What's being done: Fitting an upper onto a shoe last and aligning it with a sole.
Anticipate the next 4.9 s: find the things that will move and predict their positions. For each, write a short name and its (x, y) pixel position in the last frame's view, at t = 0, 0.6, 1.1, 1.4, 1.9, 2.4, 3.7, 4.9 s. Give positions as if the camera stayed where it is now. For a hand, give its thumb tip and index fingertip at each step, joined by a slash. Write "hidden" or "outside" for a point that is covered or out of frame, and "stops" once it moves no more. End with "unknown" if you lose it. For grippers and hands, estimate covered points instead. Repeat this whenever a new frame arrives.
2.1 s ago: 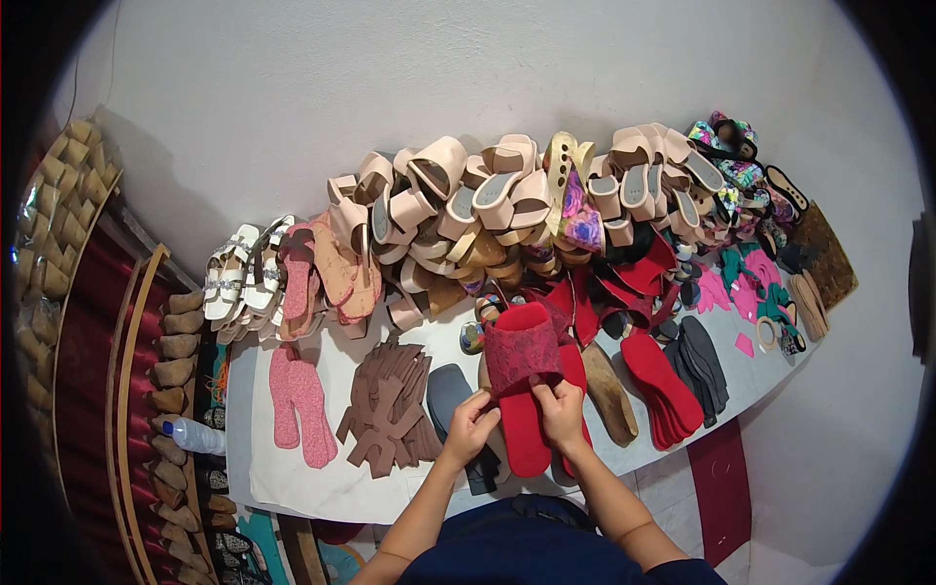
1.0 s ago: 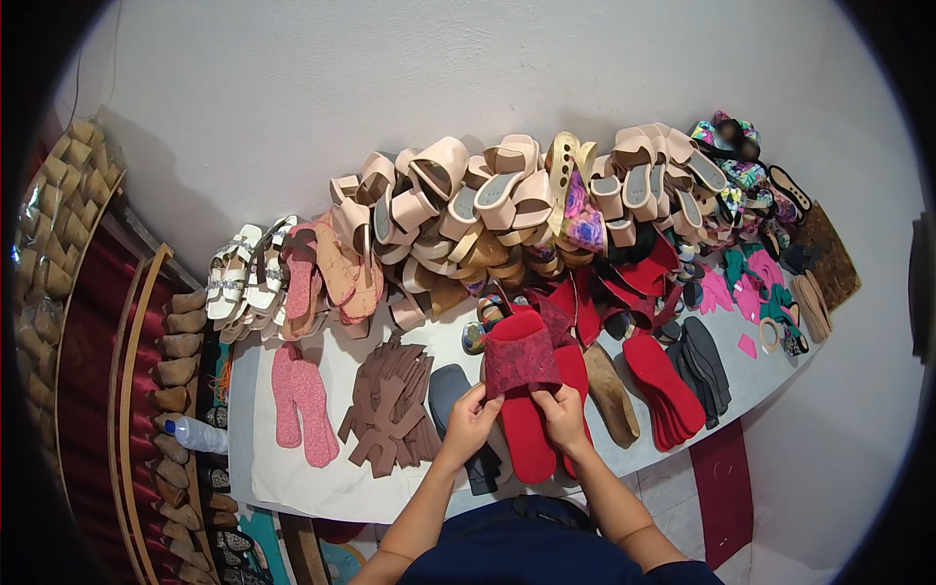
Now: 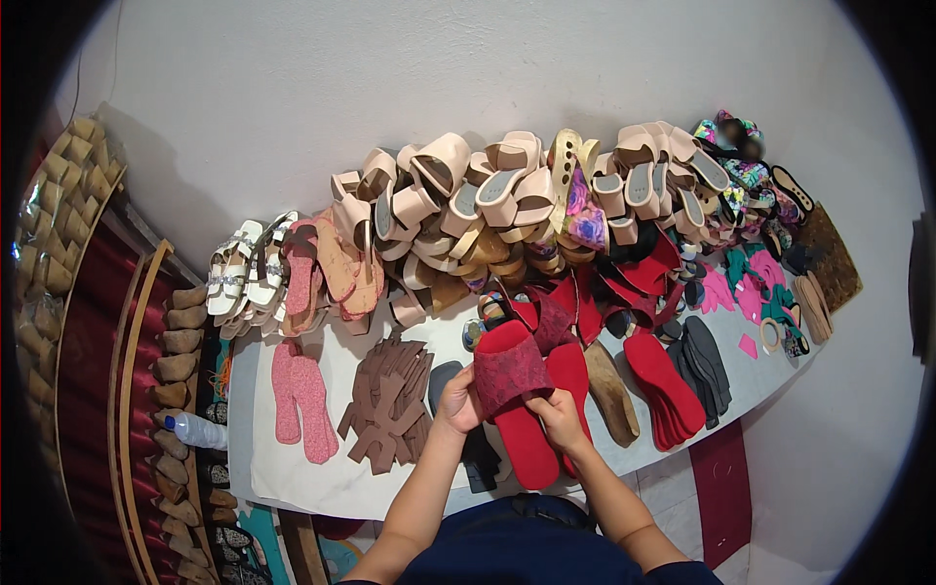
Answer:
red slide sandal with patterned strap: (518, 399) (518, 387) (513, 386) (508, 384) (525, 374) (508, 368) (546, 418) (578, 408)
left hand: (475, 365)/(495, 351) (477, 367)/(479, 350) (498, 384)/(497, 358) (493, 385)/(493, 359) (503, 389)/(503, 383) (496, 387)/(499, 376) (560, 462)/(553, 451) (591, 435)/(588, 437)
right hand: (529, 396)/(520, 399) (528, 382)/(519, 387) (530, 380)/(520, 386) (518, 383)/(522, 400) (536, 370)/(540, 403) (510, 388)/(522, 393) (608, 333)/(589, 343) (581, 299)/(561, 318)

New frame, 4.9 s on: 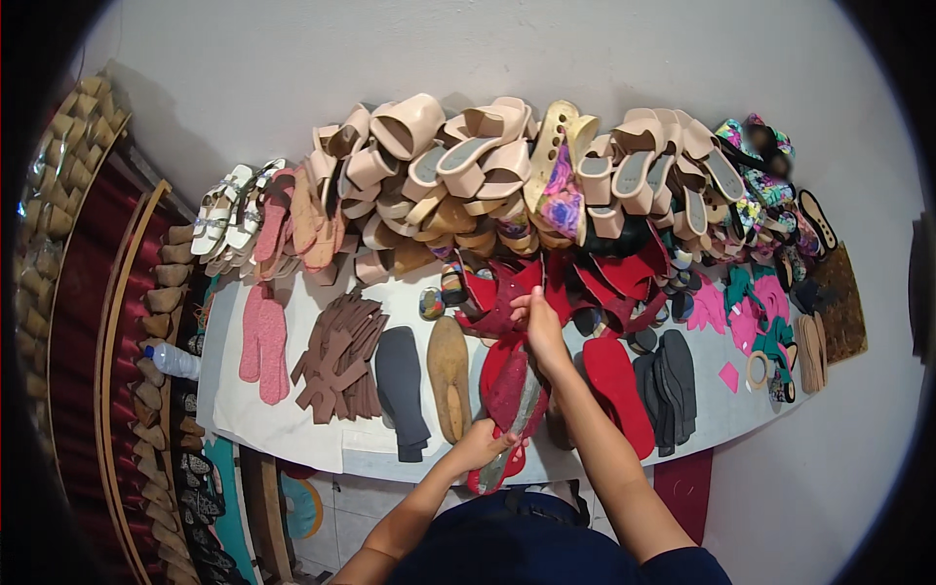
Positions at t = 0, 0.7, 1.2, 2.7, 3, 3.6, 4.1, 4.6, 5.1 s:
red slide sandal with patterned strap: (510, 405) (434, 405) (343, 376) (411, 369) (402, 365) (333, 369) (344, 377) (356, 376) (390, 358)
dark gray sole: (401, 388) (401, 388) (390, 384) (482, 378) (480, 372) (446, 381) (448, 363) stops
dark gray sole: hidden hidden hidden (305, 369) (305, 369) (305, 369) (334, 389) (282, 363) (252, 364)
left hand: (516, 437)/(520, 436) (454, 448)/(455, 435) (317, 384)/(368, 388) (374, 363)/(437, 374) (362, 364)/(425, 374) (300, 373)/(351, 371) (311, 378)/(364, 383) (325, 375)/(379, 383) (371, 371)/(402, 361)
right hand: (537, 289)/(514, 305) (487, 320)/(482, 318) (398, 375)/(410, 349) (511, 328)/(461, 315) (517, 328)/(475, 313) (415, 344)/(462, 313) (389, 378)/(409, 334) (395, 355)/(434, 314) (387, 371)/(430, 322)

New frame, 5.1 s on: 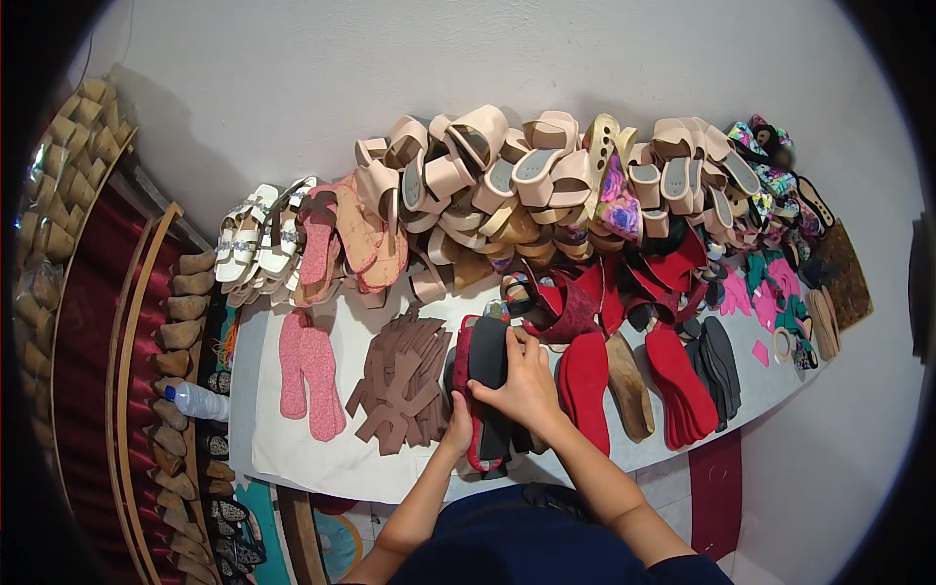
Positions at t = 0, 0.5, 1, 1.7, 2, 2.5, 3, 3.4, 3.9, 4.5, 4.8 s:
red slide sandal with patterned strap: (464, 373) (464, 370) (469, 365) (472, 362) (472, 362) (511, 386) (511, 371) (508, 372) (496, 372) (508, 366) (509, 371)
dark gray sole: (488, 374) (497, 373) (510, 365) (514, 360) (511, 360) (555, 393) (569, 375) (558, 384) (551, 382) (564, 386) (565, 391)
left hand: (450, 389)/(473, 376) (475, 412)/(492, 392) (496, 423)/(502, 387) (518, 415)/(509, 380) (517, 409)/(513, 383) (532, 430)/(531, 430) (535, 419)/(535, 418) (533, 416)/(523, 411) (525, 392)/(500, 418) (531, 417)/(524, 394) (524, 432)/(532, 392)
right hand: (477, 384)/(517, 330) (478, 386)/(520, 328) (481, 381)/(526, 321) (483, 374)/(529, 317) (484, 372)/(532, 320) (549, 293)/(537, 319) (559, 273)/(532, 308) (544, 281)/(535, 313) (525, 287)/(530, 319) (538, 277)/(537, 307) (541, 277)/(544, 312)

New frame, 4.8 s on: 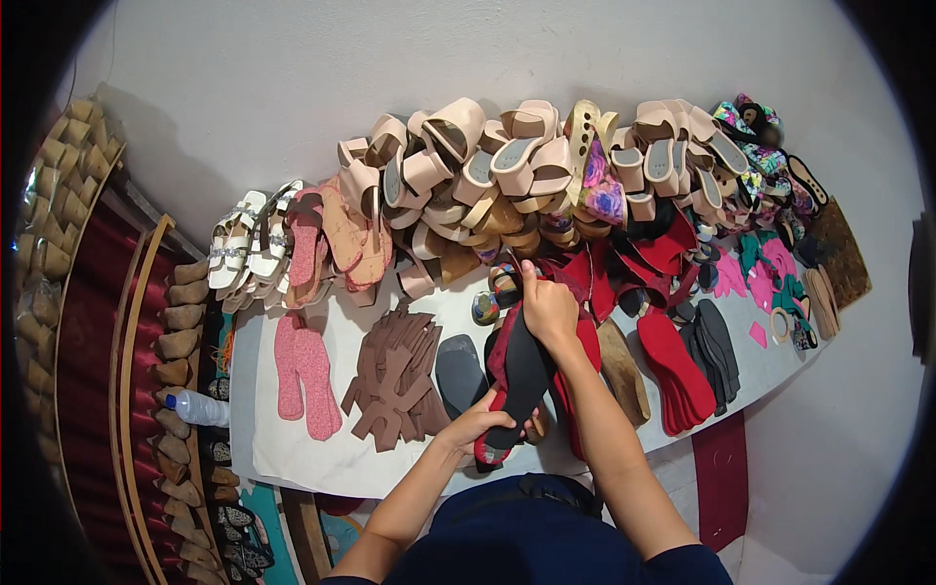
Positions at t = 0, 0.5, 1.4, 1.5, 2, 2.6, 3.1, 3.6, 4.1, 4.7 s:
red slide sandal with patterned strap: (499, 361) (505, 359) (517, 360) (516, 357) (522, 361) (500, 361) (501, 362) (494, 351) (485, 345) (514, 363)
dark gray sole: (524, 373) (530, 372) (540, 370) (539, 367) (545, 366) (527, 371) (522, 380) (513, 372) (502, 384) (539, 371)
left hand: (516, 423)/(524, 382) (518, 427)/(532, 391) (517, 427)/(527, 414) (519, 425)/(528, 413) (519, 425)/(526, 414) (512, 433)/(531, 401) (521, 425)/(533, 391) (517, 413)/(522, 381) (509, 415)/(516, 368) (514, 438)/(534, 403)
right hand: (526, 266)/(532, 301) (532, 268)/(535, 302) (567, 263)/(542, 307) (569, 260)/(543, 304) (573, 256)/(553, 305) (538, 272)/(535, 307) (523, 297)/(520, 307) (529, 317)/(529, 297) (507, 307)/(510, 286) (538, 259)/(534, 307)

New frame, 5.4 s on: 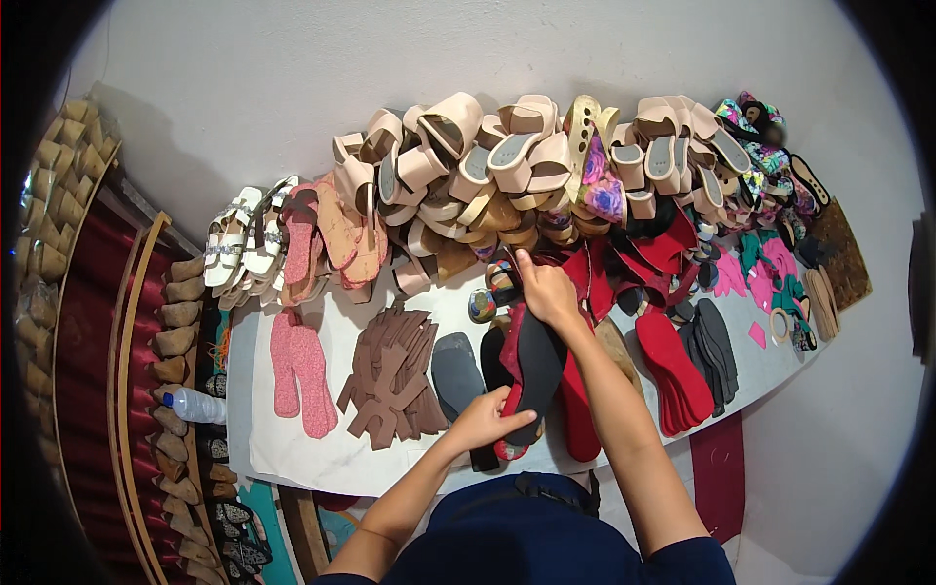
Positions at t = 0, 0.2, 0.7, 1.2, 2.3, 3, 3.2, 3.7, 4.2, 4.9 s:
red slide sandal with patterned strap: (510, 357) (504, 355) (500, 349) (529, 356) (504, 380) (509, 376) (515, 375) (521, 379) (512, 378) (514, 374)
left hand: (529, 412)/(514, 405) (533, 401)/(509, 410) (517, 402)/(502, 396) (513, 427)/(523, 383) (463, 366)/(527, 389) (498, 390)/(516, 383) (504, 391)/(522, 380) (514, 401)/(534, 397) (503, 398)/(520, 397) (500, 390)/(508, 385)
right hand: (520, 254)/(528, 287) (509, 258)/(521, 287) (522, 242)/(528, 277) (584, 255)/(553, 295) (516, 307)/(524, 289) (508, 306)/(516, 286) (512, 300)/(523, 284) (522, 297)/(534, 285) (535, 302)/(528, 300) (531, 313)/(536, 308)

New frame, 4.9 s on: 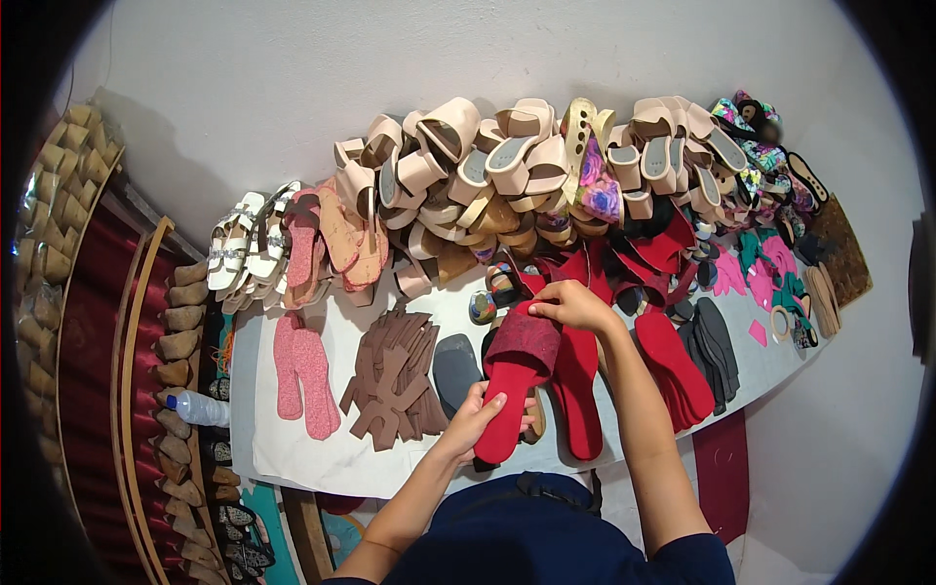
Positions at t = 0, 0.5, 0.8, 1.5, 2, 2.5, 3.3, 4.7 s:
red slide sandal with patterned strap: (516, 373) (484, 362) (480, 361) (495, 371) (493, 383) (521, 387) (635, 374) (659, 358)
left hand: (502, 389)/(511, 384) (477, 394)/(508, 408) (483, 392)/(513, 400) (479, 390)/(469, 378) (481, 402)/(495, 402) (506, 404)/(535, 397) (630, 394)/(648, 382) (668, 366)/(671, 356)
right hand: (533, 313)/(538, 308) (515, 279)/(522, 293) (516, 265)/(517, 290) (519, 316)/(517, 323) (511, 326)/(507, 325) (528, 329)/(525, 320) (637, 315)/(630, 305) (644, 308)/(634, 301)

